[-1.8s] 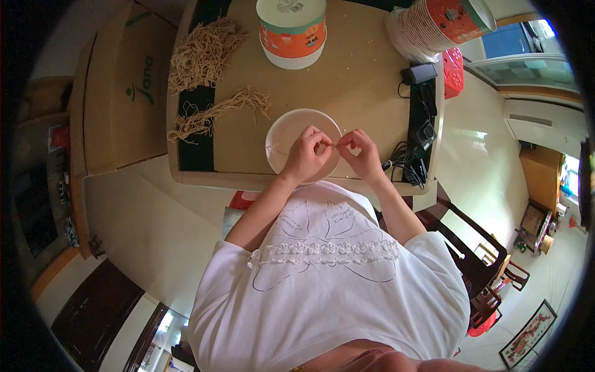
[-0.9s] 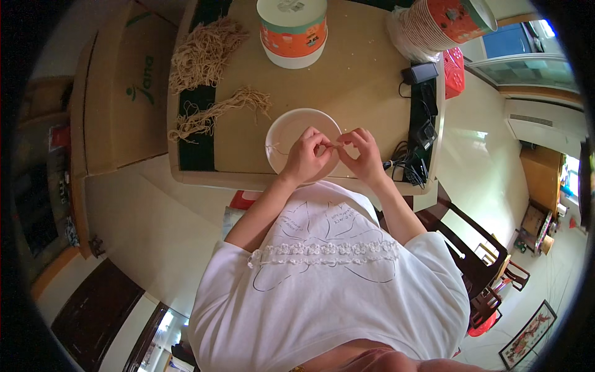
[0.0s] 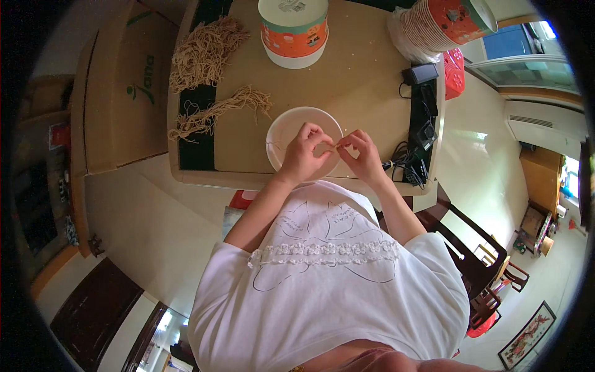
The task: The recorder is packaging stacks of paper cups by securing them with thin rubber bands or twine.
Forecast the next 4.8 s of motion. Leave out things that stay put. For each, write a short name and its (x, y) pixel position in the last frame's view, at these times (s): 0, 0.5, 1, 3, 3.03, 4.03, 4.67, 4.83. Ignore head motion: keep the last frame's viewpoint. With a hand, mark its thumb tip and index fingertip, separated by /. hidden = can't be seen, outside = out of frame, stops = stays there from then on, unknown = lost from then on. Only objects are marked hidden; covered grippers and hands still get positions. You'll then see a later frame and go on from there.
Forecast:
left hand: (328, 152)/(329, 143) (330, 144)/(330, 140) (327, 138)/(325, 138) (324, 136)/(320, 136) (323, 136)/(320, 136) (325, 138)/(325, 135) (334, 168)/(330, 166) (329, 160)/(325, 159)

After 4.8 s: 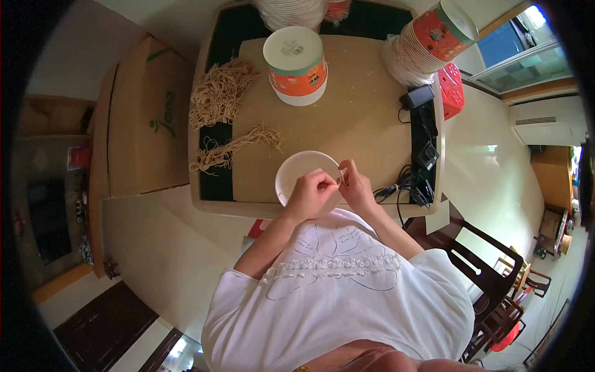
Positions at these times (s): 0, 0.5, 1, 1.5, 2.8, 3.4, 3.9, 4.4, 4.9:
orange paper bucket with white inside: (308, 180) (321, 181) (319, 174) (318, 170) (318, 170) (315, 164) (314, 161) (305, 162) (303, 165)
piece of tan twine: (338, 182) (321, 174) (331, 166) (335, 167) (347, 164) (342, 168) (341, 169) (334, 166) (332, 162)
left hand: (335, 187)/(332, 187) (326, 185)/(323, 184) (324, 171)/(321, 170) (328, 168)/(324, 167) (346, 173)/(344, 173) (339, 169)/(336, 168) (341, 170)/(334, 169) (332, 165)/(327, 166) (331, 162)/(327, 163)
right hand: (341, 180)/(342, 168) (350, 181)/(354, 165) (344, 171)/(340, 161) (345, 173)/(341, 163) (354, 166)/(352, 162) (348, 171)/(349, 168) (348, 169)/(349, 167) (338, 158)/(341, 151) (336, 157)/(339, 153)

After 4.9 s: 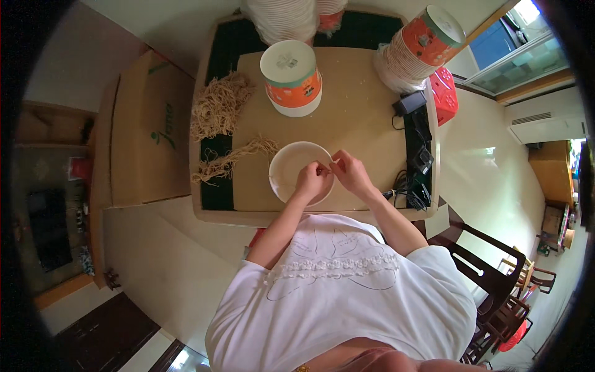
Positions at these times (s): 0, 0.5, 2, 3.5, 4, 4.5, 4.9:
orange paper bucket with white inside: (301, 173) (305, 179) (292, 162) (378, 80) outside (444, 10) (447, 28)
piece of tan twine: (329, 169) (331, 170) (330, 160) (315, 134) hidden hidden hidden
left hand: (328, 169)/(324, 170) (324, 166)/(329, 158) (323, 152)/(323, 159) (301, 126)/(306, 125) (287, 170)/(289, 167) (283, 169)/(285, 167) (291, 167)/(293, 165)
right hand: (333, 164)/(335, 160) (327, 173)/(332, 151) (351, 157)/(353, 129) (422, 67)/(419, 75) outside (455, 4)/(457, 3) (468, 40)/(471, 39)

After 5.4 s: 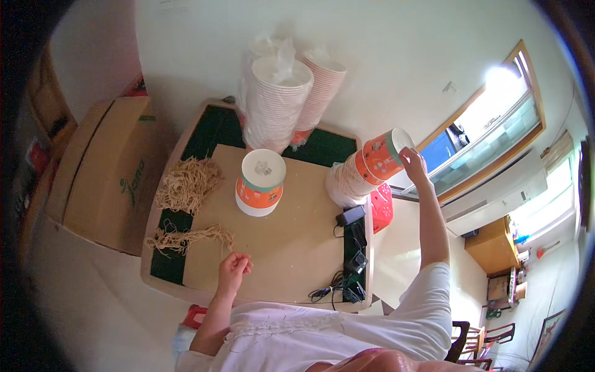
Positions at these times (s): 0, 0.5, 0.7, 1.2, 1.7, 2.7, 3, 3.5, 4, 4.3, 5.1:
orange paper bucket with white inside: (261, 179) (261, 179) (261, 179) (261, 179) (262, 179) (290, 134) (289, 224) (268, 261) stops
left hand: (246, 259)/(247, 258) (249, 267)/(252, 265) (250, 267)/(254, 265) (247, 264)/(246, 259) (259, 212)/(260, 217) (256, 202)/(258, 209) (238, 218)/(246, 212) (245, 264)/(246, 251) (213, 235)/(211, 234) (193, 220)/(192, 220) (254, 272)/(251, 273)
right hand: (401, 157)/(402, 154) (393, 160)/(393, 159) (390, 156)/(391, 156) (336, 162)/(336, 162) (268, 190)/(268, 186) (345, 142)/(343, 140) (332, 213)/(327, 209) (293, 249)/(291, 245) (296, 247)/(299, 239) (308, 245)/(309, 239) (262, 256)/(254, 256)

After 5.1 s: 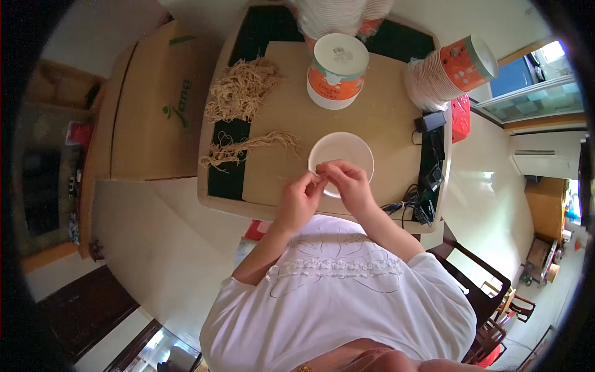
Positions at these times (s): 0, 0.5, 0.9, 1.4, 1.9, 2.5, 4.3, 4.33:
orange paper bucket with white inside: (341, 163) (341, 163) (339, 166) (321, 179) (321, 179) (321, 179) (298, 176) (298, 176)
piece of tan twine: (316, 175) (339, 190) (372, 174) (359, 182) (356, 178) (357, 182) (356, 176) (357, 176)
left hand: (322, 184)/(318, 185) (314, 187)/(315, 180) (350, 200)/(355, 186) (327, 205)/(329, 193) (344, 188)/(348, 196) (331, 183)/(331, 180) (318, 200)/(314, 183) (317, 200)/(313, 182)
right hand: (331, 165)/(322, 164) (359, 192)/(362, 182) (372, 176)/(372, 171) (360, 173)/(359, 174) (356, 190)/(356, 188) (361, 178)/(362, 176) (328, 185)/(326, 181) (329, 185)/(327, 180)

